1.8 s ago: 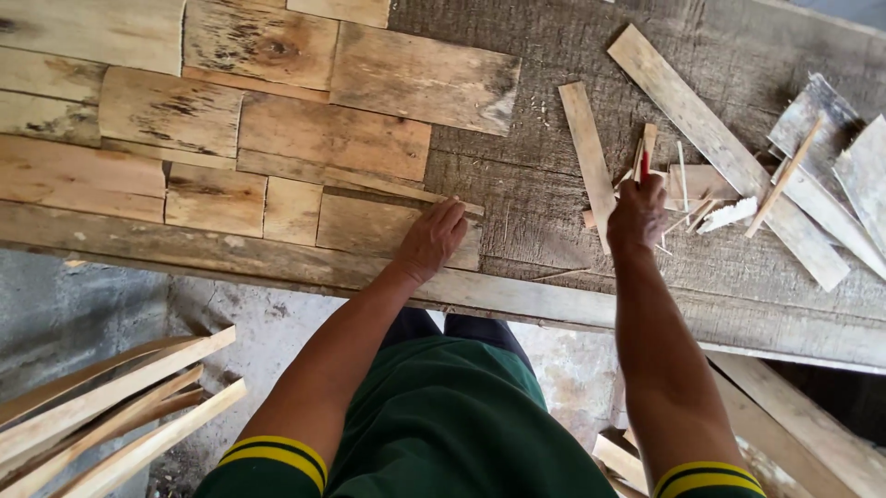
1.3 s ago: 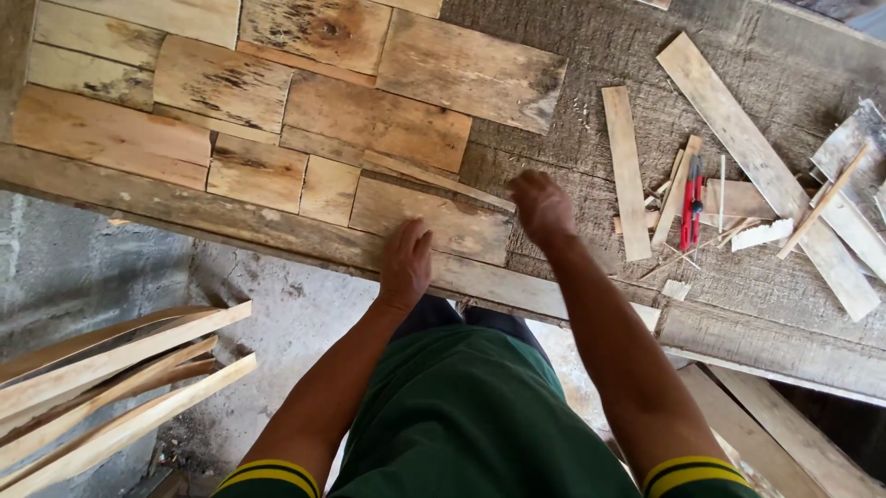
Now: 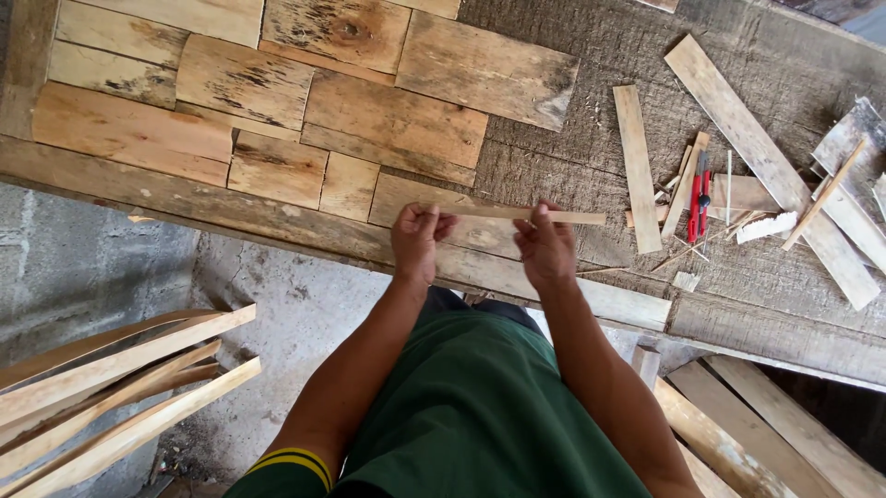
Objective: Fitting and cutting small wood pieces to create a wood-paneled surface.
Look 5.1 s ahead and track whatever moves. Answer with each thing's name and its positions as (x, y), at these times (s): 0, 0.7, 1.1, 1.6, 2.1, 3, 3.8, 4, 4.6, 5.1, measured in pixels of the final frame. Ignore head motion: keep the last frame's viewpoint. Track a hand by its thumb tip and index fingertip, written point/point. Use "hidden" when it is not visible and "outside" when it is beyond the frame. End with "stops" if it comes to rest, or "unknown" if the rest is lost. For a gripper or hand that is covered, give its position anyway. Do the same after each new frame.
thin narrow wood strip: (512, 213) (504, 218) (488, 215) (467, 200) (466, 191) (469, 191) (504, 173) (579, 156) (602, 164) (602, 164)
left hand: (437, 206)/(437, 209) (435, 210)/(427, 210) (420, 207)/(412, 202) (386, 189)/(395, 188) (409, 214)/(403, 187) (410, 217)/(403, 182) (414, 218)/(407, 186) (417, 211)/(411, 184) (553, 218)/(564, 195) (583, 245)/(603, 190)
right hand: (536, 211)/(532, 206) (539, 219)/(539, 214) (556, 217)/(550, 209) (552, 214)/(542, 214) (545, 206)/(537, 206) (545, 209)/(545, 209) (565, 214)/(561, 214) (578, 236)/(577, 237) (660, 240)/(667, 235) (681, 242)/(704, 236)

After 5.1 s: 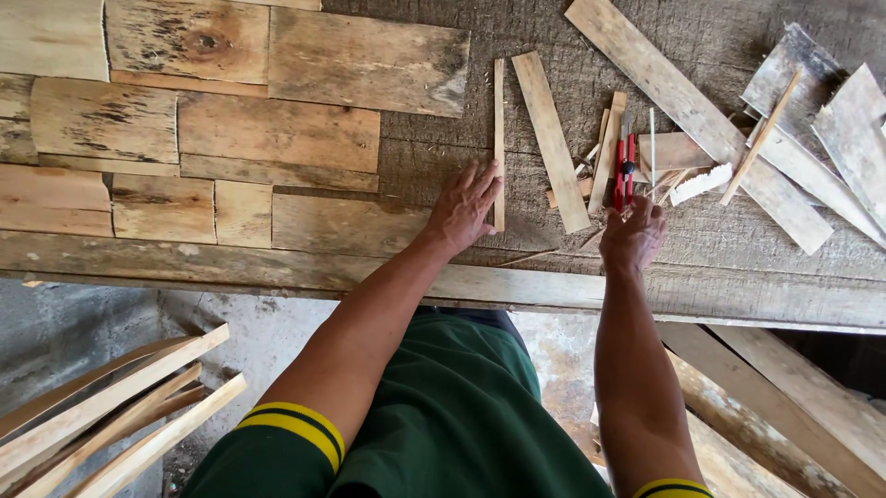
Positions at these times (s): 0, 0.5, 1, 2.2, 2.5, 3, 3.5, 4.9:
red utility knife: (624, 163) (619, 162) (644, 207) (489, 191) (532, 193) (495, 140) (492, 119) (490, 131)
thin narrow wood strip: (500, 145) (500, 145) (495, 136) (481, 169) stops
left hand: (492, 236)/(502, 175) (496, 237)/(502, 173) (490, 220)/(476, 214) (466, 182)/(475, 170) (471, 196)/(481, 167) (482, 237)/(479, 171) (484, 238)/(483, 163) (485, 235)/(484, 161)
right hand: (607, 212)/(629, 202) (610, 202)/(632, 188) (609, 205)/(598, 225) (488, 212)/(491, 222) (517, 199)/(517, 208) (493, 166)/(509, 138) (490, 166)/(503, 119) (486, 169)/(499, 128)

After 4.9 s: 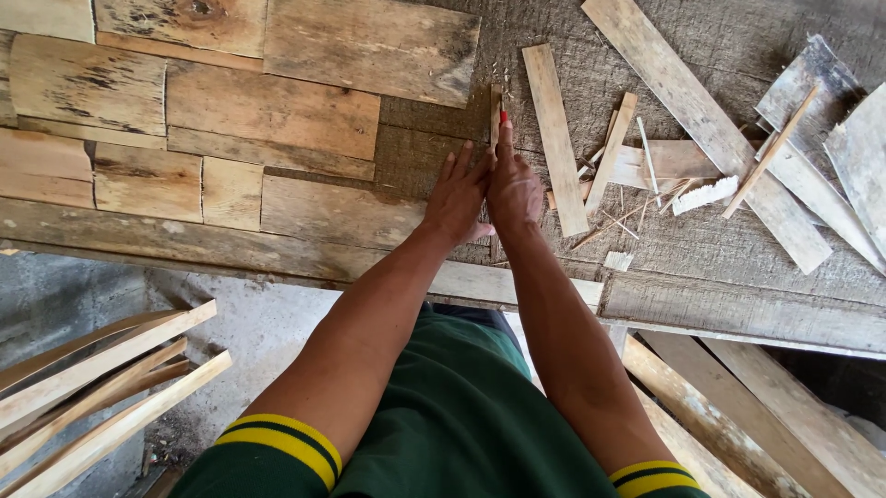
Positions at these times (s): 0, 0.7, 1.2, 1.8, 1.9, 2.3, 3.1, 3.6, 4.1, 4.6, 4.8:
red utility knife: (504, 125) (505, 150) (508, 160) (508, 176) (509, 181) (510, 201) (533, 210) (561, 188) (526, 189) (519, 197) (516, 205)
left hand: (492, 233)/(495, 156) (486, 228)/(495, 162) (486, 231)/(494, 163) (495, 226)/(495, 157) (494, 231)/(495, 158) (494, 235)/(496, 160) (498, 235)/(499, 160) (505, 221)/(501, 170) (505, 248)/(501, 180) stops
right hand: (496, 164)/(513, 121) (509, 192)/(517, 147) (511, 201)/(519, 157) (513, 220)/(516, 179) (513, 226)/(516, 183) (517, 242)/(519, 200) (536, 236)/(540, 201) (560, 221)/(573, 183) (524, 219)/(533, 179) (522, 233)/(527, 192) (518, 238)/(525, 201)

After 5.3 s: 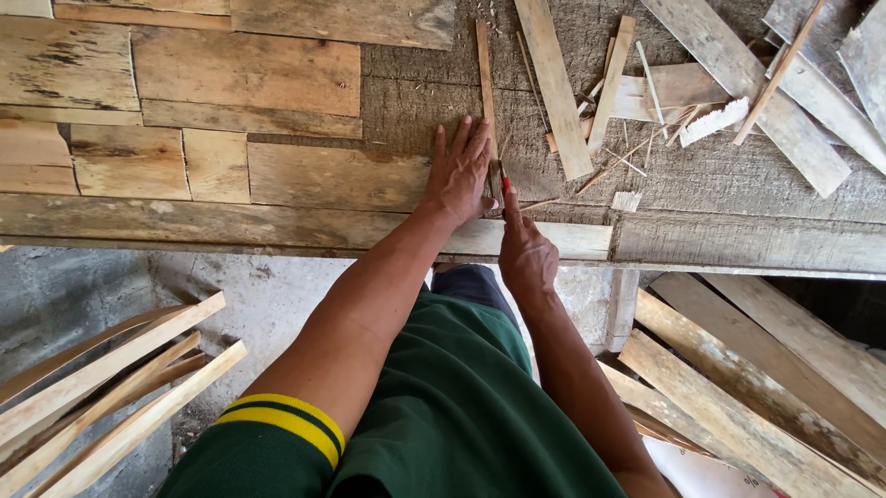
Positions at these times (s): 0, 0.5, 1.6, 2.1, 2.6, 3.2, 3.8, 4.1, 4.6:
red utility knife: (507, 187) (565, 194) (570, 149) stops
thin narrow wood strip: (487, 113) (489, 114) (468, 103) (386, 177) (348, 172) (328, 166) (335, 162) (362, 125) (345, 144)
left hand: (495, 210)/(488, 125) (495, 208)/(489, 129) (378, 192)/(361, 162) (366, 170)/(372, 152) (316, 164)/(317, 151) (287, 161)/(287, 154) (294, 157)/(294, 152) (269, 171)/(268, 166) (304, 193)/(271, 160)
right hand: (515, 226)/(515, 188) (567, 214)/(573, 214) (501, 172)/(497, 170) (450, 196)/(455, 201) (432, 190)/(430, 190) (437, 166)/(432, 172) (430, 162)/(429, 164) (454, 149)/(453, 152) (444, 147)/(448, 149)

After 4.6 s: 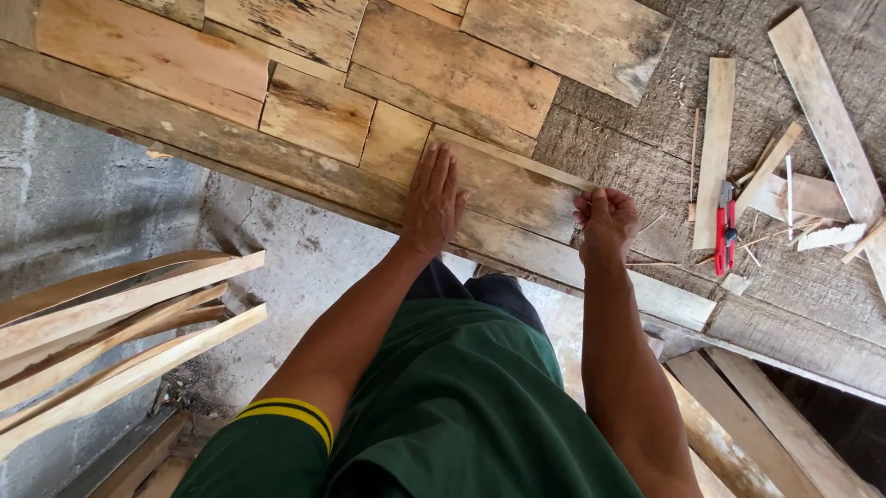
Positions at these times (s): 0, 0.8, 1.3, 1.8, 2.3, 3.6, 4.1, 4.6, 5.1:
left hand: (468, 192)/(452, 153) (466, 192)/(449, 141) (465, 193)/(449, 140) (463, 193)/(453, 140) (466, 194)/(464, 133) (472, 198)/(468, 130) (473, 198)/(458, 159) (468, 246)/(453, 198) (471, 242)/(440, 190)
right hand: (600, 189)/(601, 191) (590, 186)/(590, 189) (590, 186)/(588, 192) (621, 197)/(616, 189) (503, 192)/(532, 154) (605, 235)/(613, 219) (581, 246)/(594, 231) (575, 249)/(585, 235) (574, 251)/(581, 237)

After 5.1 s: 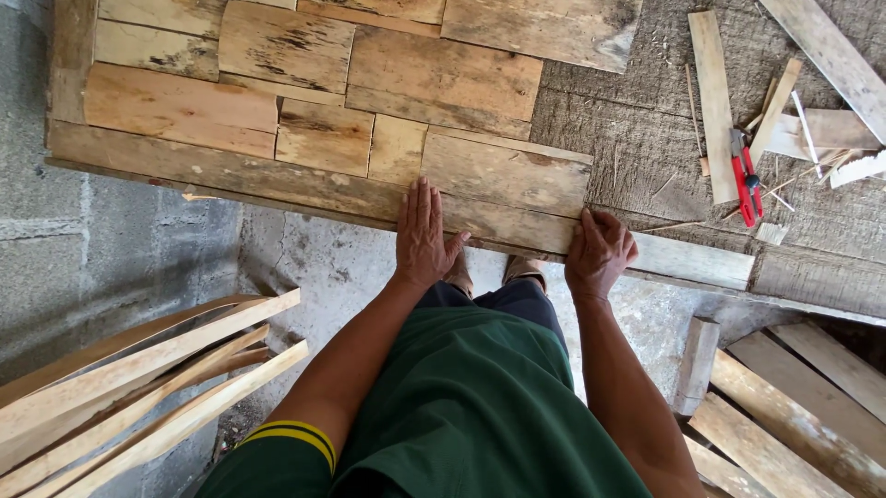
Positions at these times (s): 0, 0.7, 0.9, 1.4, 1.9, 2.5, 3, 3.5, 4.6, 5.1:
red utility knife: (745, 178) (745, 178) (745, 178) (745, 178) (731, 174) (731, 178) (728, 173) (830, 181) (875, 221) (863, 215)
medium flat pale wood slat: (714, 108) (714, 108) (714, 108) (714, 108) (714, 108) (714, 108) (714, 108) (714, 108) (787, 102) (829, 114)
short narrow wood slat: (774, 112) (774, 112) (774, 112) (774, 112) (774, 112) (774, 112) (774, 112) (774, 112) (798, 87) (802, 137)
small orange wood chip: (705, 166) (705, 166) (705, 166) (705, 166) (705, 166) (705, 166) (705, 166) (705, 166) (687, 166) (742, 175)
long thin wood sliver: (694, 111) (694, 111) (694, 111) (694, 111) (694, 111) (694, 111) (694, 111) (694, 111) (770, 85) hidden
left hand: (469, 231)/(431, 185) (488, 239)/(467, 184) (477, 268)/(469, 213) (546, 241)/(537, 190) (484, 104)/(487, 85) (487, 86)/(487, 92) (600, 132)/(602, 140) (654, 201)/(626, 154) (777, 160)/(761, 111) (699, 175)/(651, 149)
right hand: (577, 226)/(583, 211) (579, 235)/(595, 215) (599, 243)/(619, 224) (706, 210)/(734, 183) (702, 209)/(729, 183) (697, 216)/(720, 189) (704, 206)/(723, 191) (771, 216)/(788, 209) (801, 253)/(819, 245) (793, 245)/(811, 237)

